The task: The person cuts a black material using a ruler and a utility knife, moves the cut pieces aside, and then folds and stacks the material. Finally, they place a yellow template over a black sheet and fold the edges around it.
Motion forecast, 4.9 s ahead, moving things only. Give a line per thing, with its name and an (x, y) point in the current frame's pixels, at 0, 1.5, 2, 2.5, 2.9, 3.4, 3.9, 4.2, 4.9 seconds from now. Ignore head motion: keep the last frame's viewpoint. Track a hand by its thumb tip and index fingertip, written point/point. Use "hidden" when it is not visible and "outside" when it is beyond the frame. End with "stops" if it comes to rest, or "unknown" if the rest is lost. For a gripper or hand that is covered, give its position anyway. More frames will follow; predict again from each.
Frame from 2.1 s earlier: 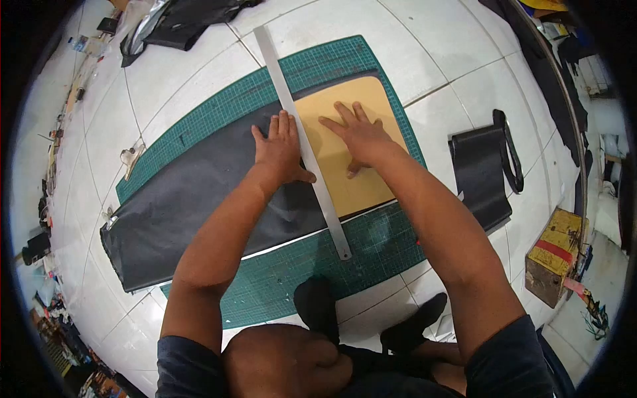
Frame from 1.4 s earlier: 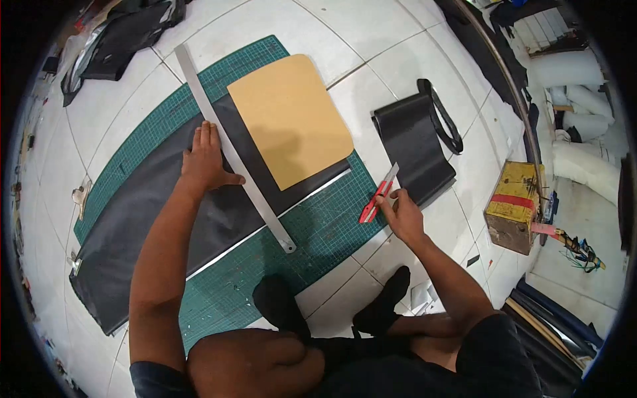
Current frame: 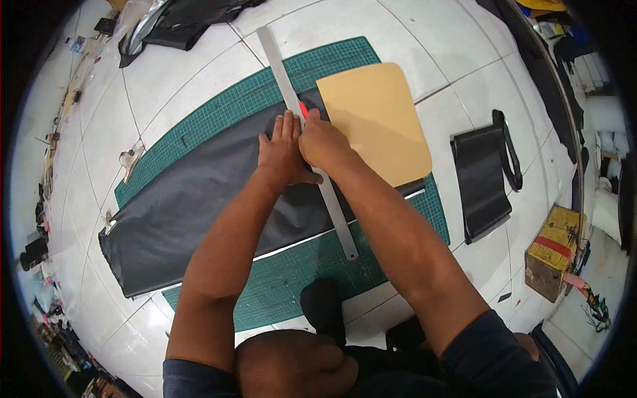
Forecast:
red utility knife: (304, 110) (414, 208) (417, 201) (361, 169) (307, 119) (313, 134) (393, 199) (423, 208) (419, 206)
cut black material piece: hidden (387, 217) (378, 215) (382, 213) (382, 213) (382, 213) (382, 213) (378, 211) (376, 209)
right hand: (304, 134)/(315, 125) (389, 197)/(406, 200) (394, 190)/(406, 190) (356, 197)/(369, 183) (310, 144)/(319, 133) (318, 158)/(325, 149) (381, 231)/(390, 226) (397, 201)/(409, 206) (393, 197)/(409, 204)

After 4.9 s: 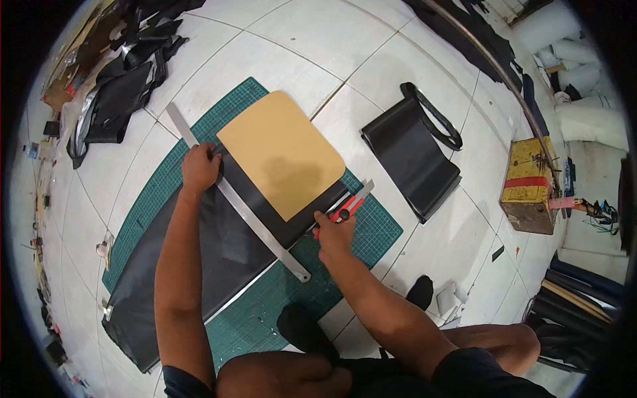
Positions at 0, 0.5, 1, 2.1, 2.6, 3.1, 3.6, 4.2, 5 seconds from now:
long steel ruler: (230, 195) (230, 195) (230, 195) (230, 195) (225, 197) (210, 234) (236, 197) (235, 189) (233, 191)
red utility knife: (345, 210) (344, 207) (409, 186) (361, 217) (275, 270) (288, 278) (323, 261) (312, 240) (315, 236)
yellow template: (281, 154) (280, 151) (323, 139) (414, 135) stops
long folded black sheet: (209, 257) (209, 257) (209, 257) (209, 257) (209, 257) (194, 265) (213, 237) (191, 232) (202, 237)
cut black material piece: (288, 230) (288, 225) (355, 221) (423, 200) stops
left hand: (218, 155)/(211, 149) (219, 155)/(216, 152) (261, 153)/(261, 148) (185, 186)/(168, 172) (189, 192)/(173, 180) (201, 175)/(195, 164) (233, 135)/(226, 132) (154, 310)/(147, 322) (171, 340)/(175, 337)
right hand: (315, 212)/(335, 211) (316, 204)/(334, 206) (379, 195)/(393, 193) (345, 242)/(361, 230) (288, 285)/(289, 267) (291, 300)/(299, 281) (314, 279)/(323, 260) (310, 261)/(320, 244) (317, 260)/(323, 244)

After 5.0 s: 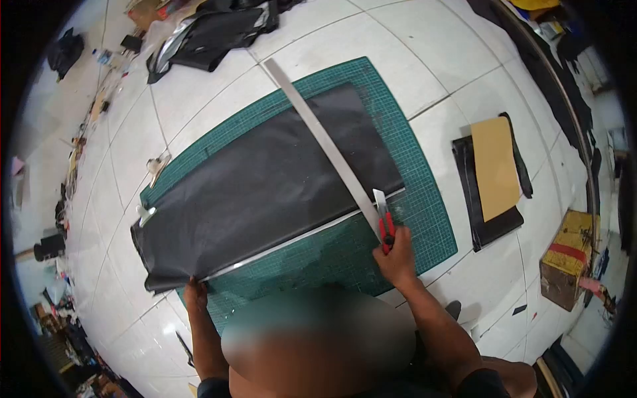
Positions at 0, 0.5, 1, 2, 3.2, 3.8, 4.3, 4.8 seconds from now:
long steel ruler: (332, 152) (347, 184) stops
red utility knife: (385, 225) (386, 235) (423, 187) (453, 192) (484, 176) (386, 190) (455, 198) (463, 212)
yellow template: (496, 167) (496, 167) (496, 167) (496, 167) (499, 161) (413, 165) (387, 170) (381, 167)
long folded black sheet: (269, 187) (272, 188) (283, 186) (303, 195) (294, 218) stops
left hand: (187, 275)/(192, 273) (196, 284)/(200, 284) (196, 284)/(201, 283) (203, 290)/(197, 297) (330, 158)/(317, 130) (341, 171)/(322, 129) (336, 173)/(316, 131) (341, 173)/(326, 135)
right hand: (378, 249)/(390, 235) (377, 246)/(393, 234) (395, 182)/(410, 187) (426, 201)/(441, 204) (482, 195)/(491, 187) (389, 212)/(402, 202) (448, 207)/(461, 206) (427, 191)/(442, 180)

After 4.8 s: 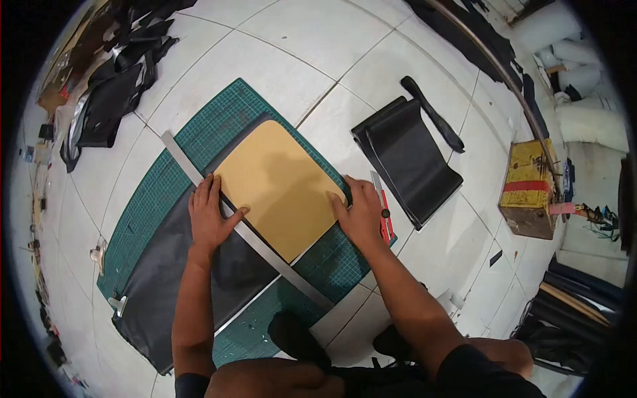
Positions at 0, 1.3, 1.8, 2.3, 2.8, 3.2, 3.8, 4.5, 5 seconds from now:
long steel ruler: (240, 226) (240, 226) (240, 226) (240, 226) (240, 226) (240, 226) (245, 225) (227, 223) (224, 218)
left hand: (242, 210)/(216, 178) (239, 214)/(217, 178) (240, 212)/(218, 177) (238, 213)/(219, 178) (242, 218)/(220, 177) (242, 218)/(221, 179) (242, 216)/(221, 177) (235, 235)/(200, 194) (233, 227)/(201, 182)
right hand: (332, 196)/(347, 178) (292, 172)/(285, 152) (299, 162)/(287, 143) (299, 162)/(289, 143) (295, 163)/(286, 146) (298, 163)/(289, 146) (260, 191)/(253, 178) (272, 212)/(234, 175) (270, 213)/(234, 175)

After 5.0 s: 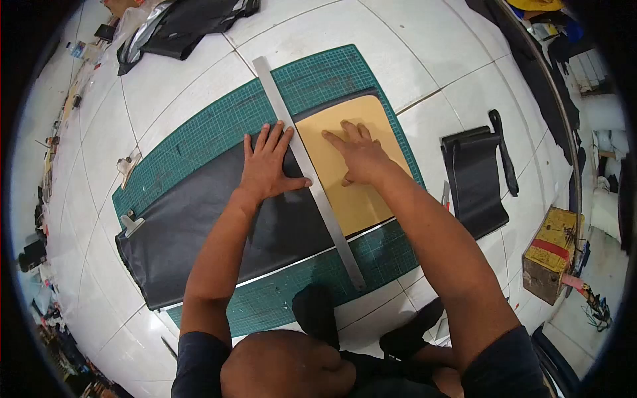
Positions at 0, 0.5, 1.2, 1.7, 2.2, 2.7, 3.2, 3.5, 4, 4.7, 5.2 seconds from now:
red utility knife: (446, 200) (446, 200) (446, 200) (446, 200) (444, 213) (426, 194) (306, 138) (304, 138) (321, 177) (363, 271) (419, 227)
yellow template: (353, 163) (354, 163) (351, 164) (354, 160) (367, 139) stops
left hand: (306, 185)/(288, 127) (307, 184)/(290, 126) (310, 195)/(288, 132) stops
right hand: (349, 184)/(326, 134) (349, 183)/(326, 133) (351, 183)/(327, 133) (351, 174)/(331, 127) (437, 225)/(454, 216) (419, 208)/(432, 198) (307, 159)/(319, 152) (301, 160)/(312, 150) (323, 202)/(334, 192) (365, 292)/(375, 285) (400, 220)/(412, 224)

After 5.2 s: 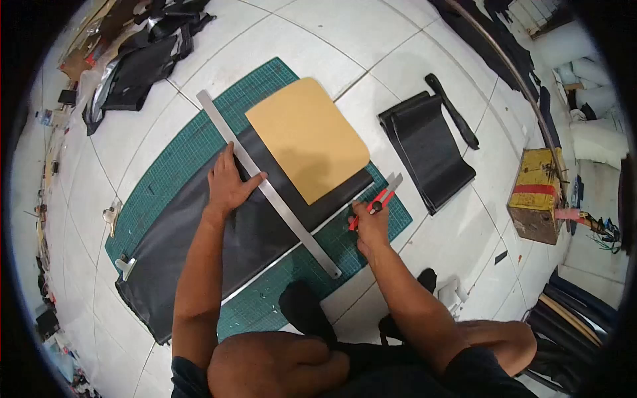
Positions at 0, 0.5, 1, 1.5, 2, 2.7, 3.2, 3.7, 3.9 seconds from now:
long steel ruler: (265, 186) (265, 186) (265, 186) (265, 186) (265, 186) (262, 175) (227, 206) stops
red utility knife: (376, 203) (370, 199) (371, 192) (460, 181) (482, 190) (318, 231) (290, 256) (331, 222) (336, 221)
yellow template: (308, 139) (308, 139) (307, 137) (374, 115) (436, 129) stops
long folded black sheet: (191, 237) (191, 237) (191, 237) (191, 237) (191, 237) (191, 237) (191, 237) (191, 237) (210, 239)
cut black material piece: (313, 213) (312, 213) (312, 212) (395, 201) (438, 195) stops
left hand: (263, 176)/(230, 143) (247, 137)/(240, 129) (247, 135)/(242, 131) (315, 119)/(315, 110) (405, 122)/(397, 109) (220, 179)/(204, 166) (211, 174)/(196, 161) (273, 205)/(265, 192) (300, 250)/(289, 236)
right hand: (354, 201)/(368, 202) (345, 198)/(361, 200) (345, 192)/(361, 191) (427, 184)/(442, 181) (461, 187)/(471, 191) (313, 255)/(327, 237) (298, 277)/(304, 264) (311, 236)/(323, 228) (318, 236)/(328, 229)

